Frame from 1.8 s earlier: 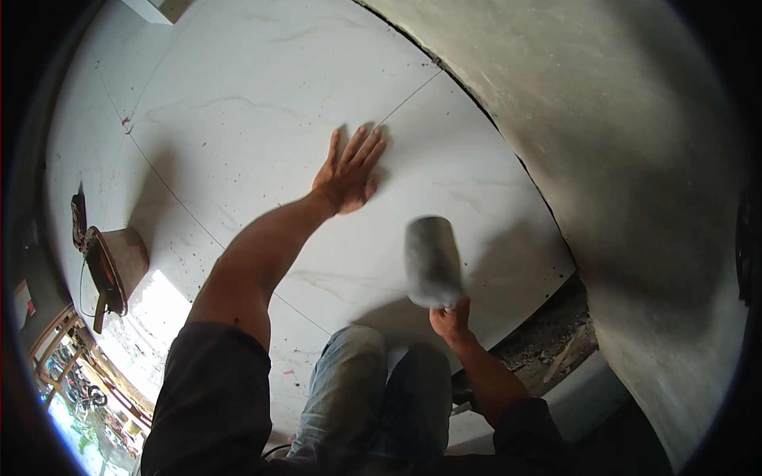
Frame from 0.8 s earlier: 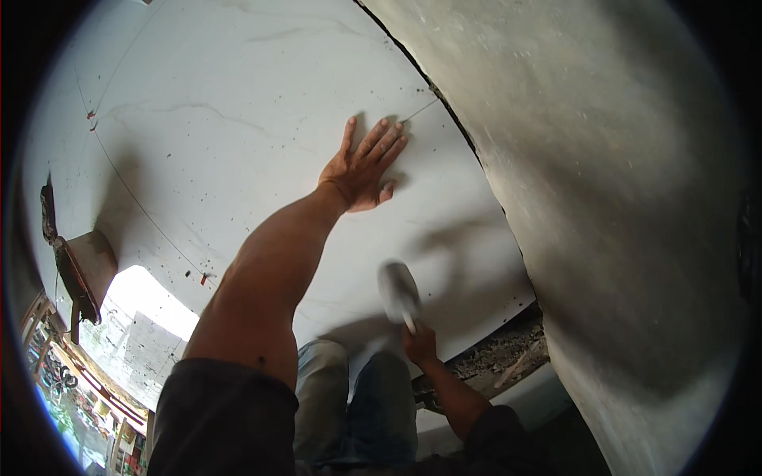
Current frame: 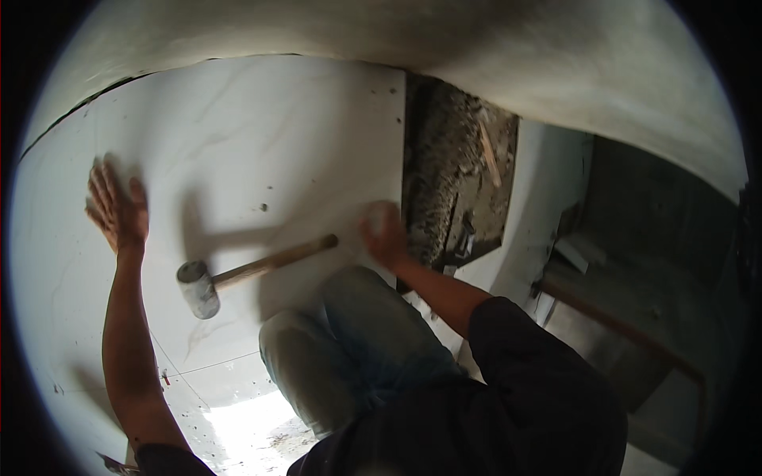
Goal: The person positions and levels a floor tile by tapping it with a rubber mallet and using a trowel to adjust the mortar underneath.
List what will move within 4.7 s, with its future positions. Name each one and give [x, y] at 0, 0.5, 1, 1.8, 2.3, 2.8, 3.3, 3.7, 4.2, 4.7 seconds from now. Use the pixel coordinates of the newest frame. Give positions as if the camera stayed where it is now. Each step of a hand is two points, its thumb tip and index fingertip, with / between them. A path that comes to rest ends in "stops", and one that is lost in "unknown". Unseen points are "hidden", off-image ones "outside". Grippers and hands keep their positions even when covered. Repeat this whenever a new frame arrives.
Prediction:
small metal trowel: [450, 259] [445, 269] [449, 267] [137, 14] [97, 38] [341, 48] [429, 76] [350, 52] [385, 98] [493, 279]
left hand: [132, 177]/[104, 160] [154, 204]/[121, 191] [143, 199]/[105, 199] [163, 204]/[120, 200] [162, 201]/[118, 199] unknown
right hand: [361, 222]/[374, 208] [435, 281]/[450, 277] [443, 277]/[448, 269] [222, 44]/[244, 46] [168, 67]/[192, 70] [385, 86]/[397, 89] [434, 93]/[439, 86] [338, 76]/[366, 58] [402, 116]/[408, 107] [494, 286]/[493, 289]

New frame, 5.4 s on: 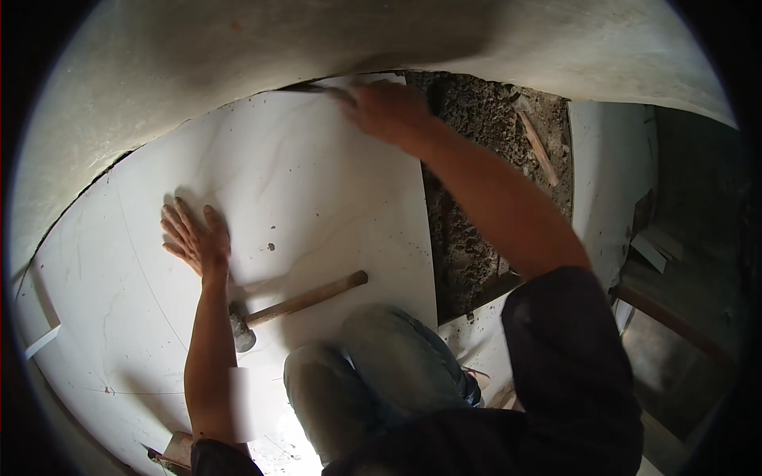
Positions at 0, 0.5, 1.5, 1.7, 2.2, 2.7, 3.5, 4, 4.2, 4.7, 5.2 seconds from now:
small metal trowel: [321, 90] [336, 81] [496, 188] [432, 107] [413, 132] [435, 122] [464, 313] [503, 282] [501, 293] stops
right hand: [346, 105]/[360, 98] [358, 99]/[374, 83] [498, 225]/[483, 229] [439, 137]/[435, 143] [418, 153]/[415, 158] [442, 141]/[435, 147] [471, 328]/[468, 329] [498, 309]/[510, 308] [431, 332]/[447, 324] [429, 331]/[450, 328] [438, 332]/[456, 328]

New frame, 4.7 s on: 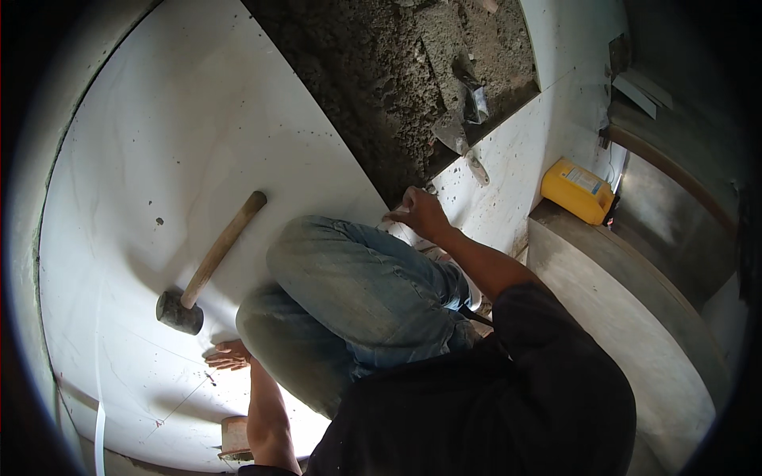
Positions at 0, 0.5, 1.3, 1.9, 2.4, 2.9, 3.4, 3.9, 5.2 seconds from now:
rubber mallet with wooden handle: [200, 280] [200, 280] [200, 280] [190, 278] [95, 225] [188, 186] [177, 223] [188, 164] [194, 174]
right hand: [387, 218]/[411, 206] [399, 215]/[419, 203] [401, 167]/[411, 157] [241, 199]/[214, 185] [175, 212]/[200, 197] [243, 177]/[239, 164] [234, 199]/[242, 182] [288, 157]/[292, 147] [269, 163]/[273, 151]

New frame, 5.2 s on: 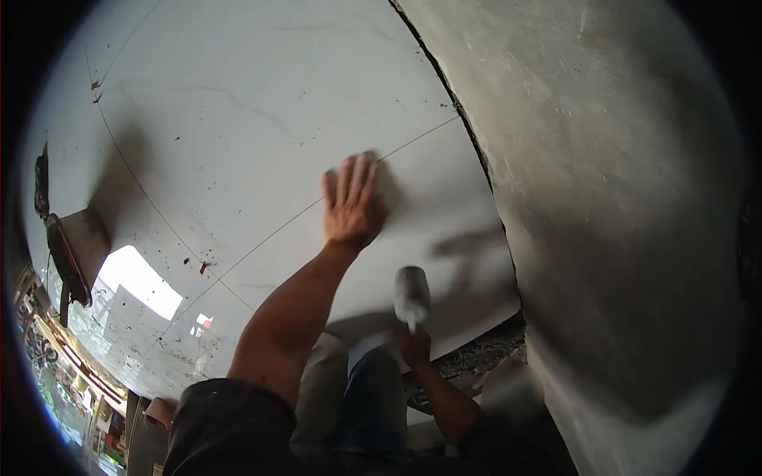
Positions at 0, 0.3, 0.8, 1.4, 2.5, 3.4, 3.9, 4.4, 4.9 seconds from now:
rubber mallet with wooden handle: [412, 303] [440, 332] [416, 356] [378, 372] [395, 360] [392, 331] [386, 320] [412, 301] [381, 297]
left hand: [378, 203]/[373, 164] [353, 232]/[337, 190] [359, 233]/[342, 192] unknown
right hand: [402, 334]/[404, 328] [403, 326]/[410, 313] [402, 337]/[399, 336] [387, 348]/[389, 348] [387, 347]/[389, 341] [387, 339]/[388, 337] [389, 342]/[393, 339] [398, 328]/[400, 333] [387, 332]/[393, 331]

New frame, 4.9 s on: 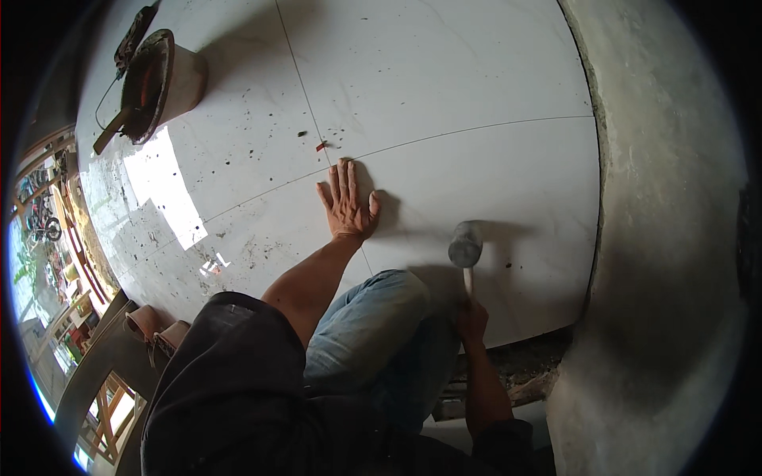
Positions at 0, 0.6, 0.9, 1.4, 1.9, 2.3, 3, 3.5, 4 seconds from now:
rubber mallet with wooden handle: [467, 262] [474, 251] [491, 248] [512, 246] [470, 304] [440, 336] [453, 364] [434, 326] [423, 299]
right hand: [463, 298]/[466, 301] [466, 292]/[469, 299] [469, 282]/[474, 294] [482, 291]/[478, 299] [431, 332]/[425, 339] [404, 356]/[399, 362] [410, 373]/[400, 375] [413, 340]/[414, 340] [416, 331]/[418, 334]

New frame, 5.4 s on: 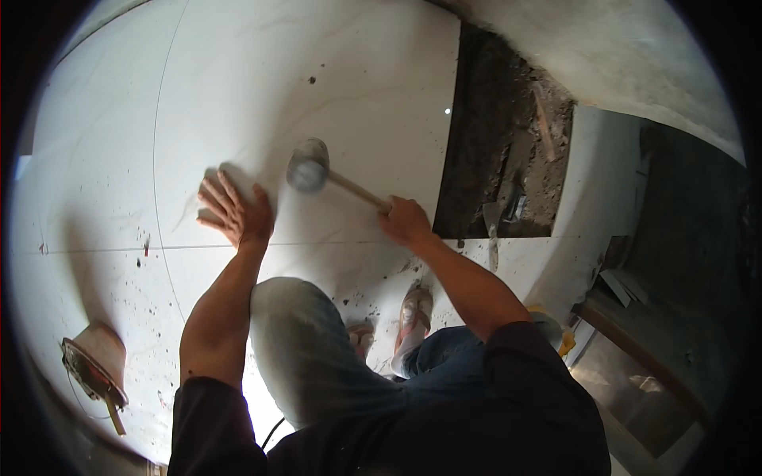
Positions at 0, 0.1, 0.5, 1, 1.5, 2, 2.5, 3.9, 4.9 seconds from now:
rubber mallet with wooden handle: [331, 177] [340, 180] [371, 114] [356, 124] [353, 133] [320, 156] [298, 224] [345, 98] [326, 79]
right hand: [380, 213]/[388, 209] [375, 205]/[384, 202] [394, 168]/[402, 169] [408, 149]/[420, 147] [390, 143]/[395, 135] [366, 166]/[374, 156] [350, 158]/[350, 141] [377, 137]/[382, 131] [384, 108]/[387, 102]

